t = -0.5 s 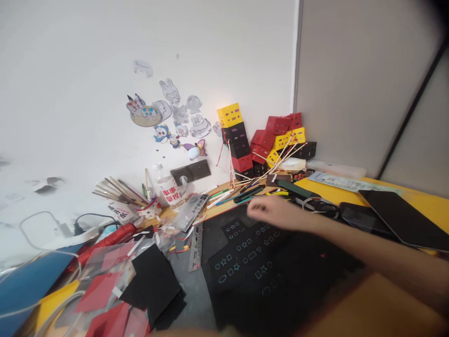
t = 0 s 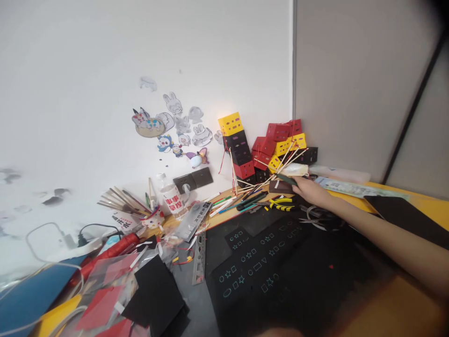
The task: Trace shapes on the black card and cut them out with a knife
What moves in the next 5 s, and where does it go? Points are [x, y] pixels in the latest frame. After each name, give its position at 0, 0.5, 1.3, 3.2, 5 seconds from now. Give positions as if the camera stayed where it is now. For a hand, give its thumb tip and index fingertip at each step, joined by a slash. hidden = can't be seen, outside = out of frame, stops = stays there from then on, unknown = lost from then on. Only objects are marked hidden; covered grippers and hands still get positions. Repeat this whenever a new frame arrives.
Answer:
large dark green utility knife: [292, 182] [314, 235] [282, 267] [307, 178] hidden
small dark green utility knife: [251, 200] [251, 200] [251, 200] [249, 197] [220, 208]
right hand: [290, 184]/[288, 182] [311, 220]/[304, 240] [299, 291]/[299, 305] [297, 191]/[296, 186] unknown

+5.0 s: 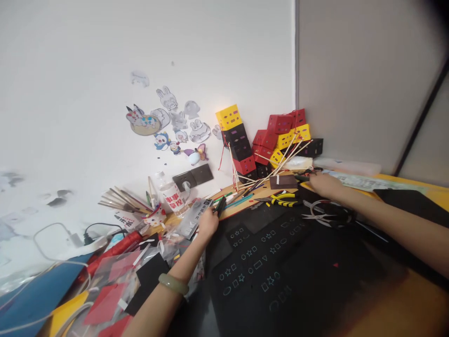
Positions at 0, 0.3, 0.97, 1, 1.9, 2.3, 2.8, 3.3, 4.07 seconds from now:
large dark green utility knife: hidden hidden [283, 224] [282, 224] [278, 226] [276, 227] [277, 228] [272, 229] [232, 195]
small dark green utility knife: [220, 206] [211, 220] stops
left hand: [220, 205]/[217, 203] [249, 205]/[252, 200] [294, 236]/[290, 222] [293, 237]/[290, 223] [281, 238]/[283, 222] [283, 238]/[277, 217] [284, 238]/[277, 219] [272, 228]/[271, 219] [242, 201]/[239, 210]

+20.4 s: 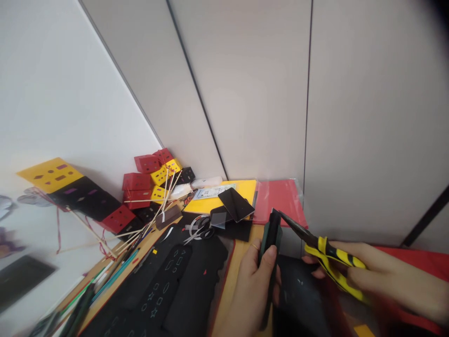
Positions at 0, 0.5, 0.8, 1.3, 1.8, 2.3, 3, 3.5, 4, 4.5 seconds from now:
large dark green utility knife: [269, 257] [269, 257] [270, 257] [269, 256] [237, 248] [143, 314] [78, 325] [103, 280] [175, 263] [194, 266]
yellow and black pliers: [323, 251] [324, 249] [326, 248] [329, 246] [257, 195] [156, 237] [110, 256] [108, 263] [106, 270] [106, 270]
left hand: [276, 245]/[275, 256] [276, 246]/[274, 259] [275, 246]/[274, 257] [274, 245]/[273, 258] [239, 233]/[241, 236] [133, 296]/[157, 301] [71, 309]/[90, 296] [75, 288]/[93, 276] outside outside
right hand: [335, 270]/[306, 257] [331, 266]/[315, 268] unknown

